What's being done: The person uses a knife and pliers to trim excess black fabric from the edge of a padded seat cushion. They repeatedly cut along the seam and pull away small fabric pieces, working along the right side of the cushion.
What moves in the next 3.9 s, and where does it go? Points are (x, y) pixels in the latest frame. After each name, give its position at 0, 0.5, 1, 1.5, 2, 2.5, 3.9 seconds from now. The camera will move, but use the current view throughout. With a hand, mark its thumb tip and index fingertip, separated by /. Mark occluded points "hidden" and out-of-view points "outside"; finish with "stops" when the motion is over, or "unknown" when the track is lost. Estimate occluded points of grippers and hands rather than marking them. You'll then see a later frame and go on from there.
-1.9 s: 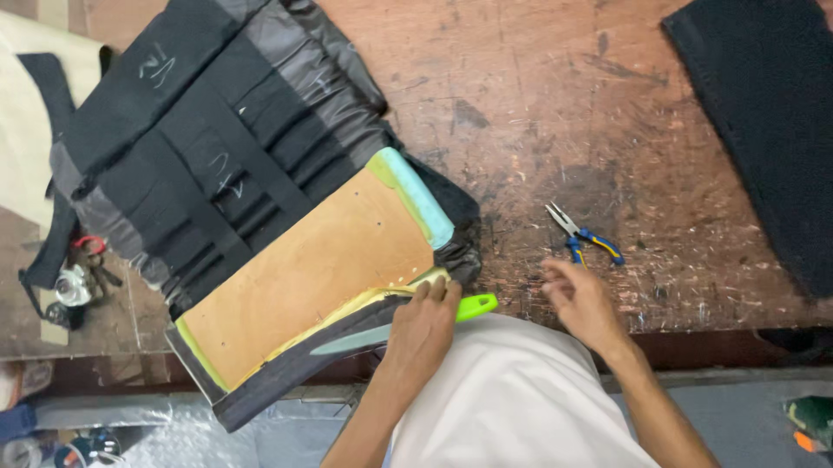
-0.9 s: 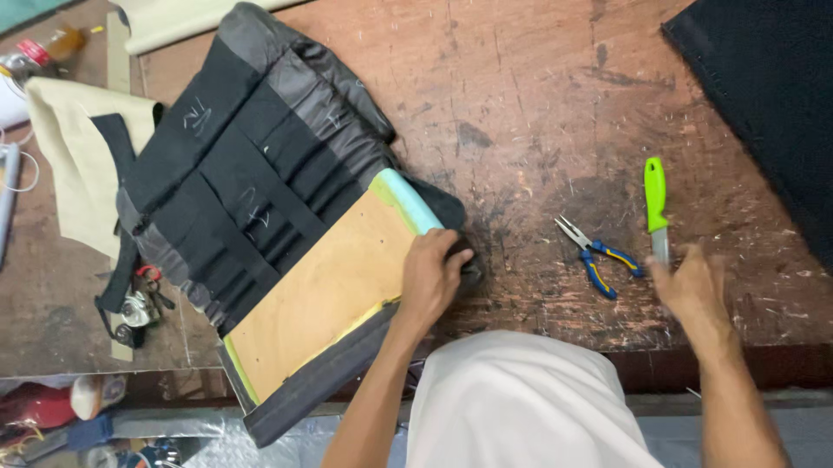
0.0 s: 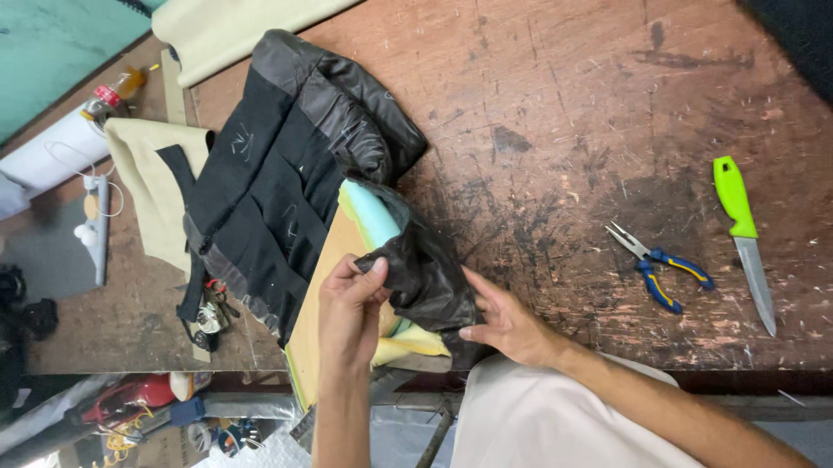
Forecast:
black padded seat cushion with wooden board: (319, 234) (302, 222) (312, 233) (325, 252) (323, 257) (313, 257) (329, 253)
left hand: (379, 263)/(367, 278) (288, 280)/(280, 287) (397, 224)/(385, 237) (518, 212)/(510, 221) (542, 273)/(542, 266) (561, 278)/(544, 281) (584, 302)/(573, 282)
right hand: (465, 334)/(461, 267) (418, 332)/(407, 254) (473, 284)/(465, 224) (562, 250)/(561, 212) (576, 251)/(571, 226) (575, 258)/(570, 232) (600, 247)/(592, 219)

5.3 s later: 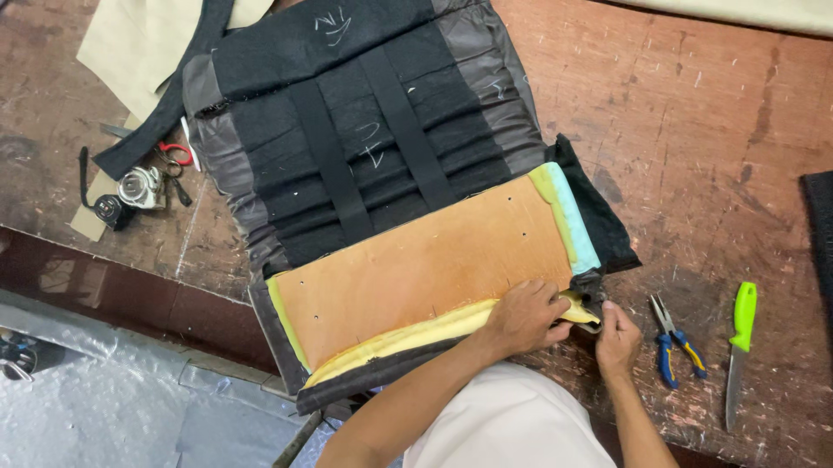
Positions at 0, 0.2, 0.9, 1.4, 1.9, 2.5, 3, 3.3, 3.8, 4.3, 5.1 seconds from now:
black padded seat cushion with wooden board: (391, 202) (390, 201) (397, 197) (410, 189) (407, 185) (381, 186) (373, 184) (363, 181) (361, 177) (376, 187) (399, 188)
left hand: (568, 329)/(558, 311) (567, 330)/(558, 312) (577, 327)/(572, 307) (587, 320)/(579, 299) (584, 320)/(578, 299) (555, 328)/(546, 309) (582, 278)/(573, 259) (570, 267)/(559, 265) (537, 227)/(538, 228) (541, 218)/(541, 219) (571, 213)/(571, 213)
right hand: (607, 296)/(604, 294) (607, 295)/(604, 295) (616, 295)/(612, 294) (623, 287)/(614, 298) (621, 287)/(614, 295) (597, 292)/(592, 292) (582, 295)/(582, 291) (566, 300)/(573, 291) (565, 295)/(571, 292) (582, 295)/(587, 294) (605, 285)/(602, 287)

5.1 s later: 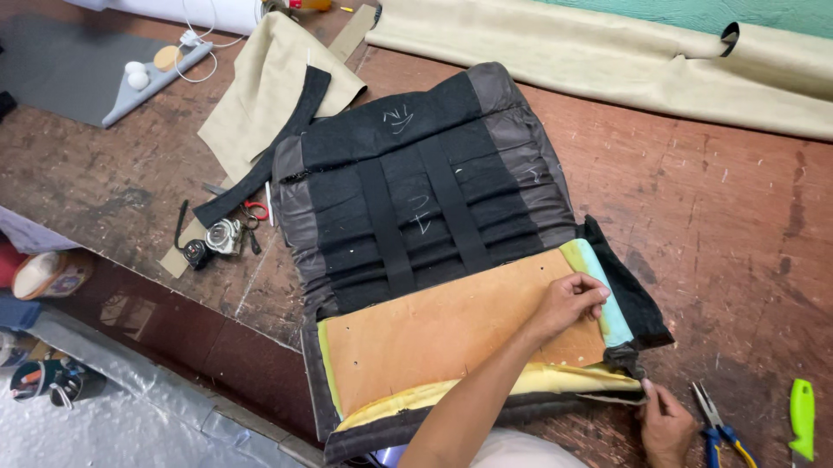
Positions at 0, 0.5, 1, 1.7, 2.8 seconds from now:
left hand: (605, 293)/(605, 293) (609, 287)/(608, 288) (609, 288)/(608, 289) (605, 291)/(605, 292) (528, 298)/(504, 265)

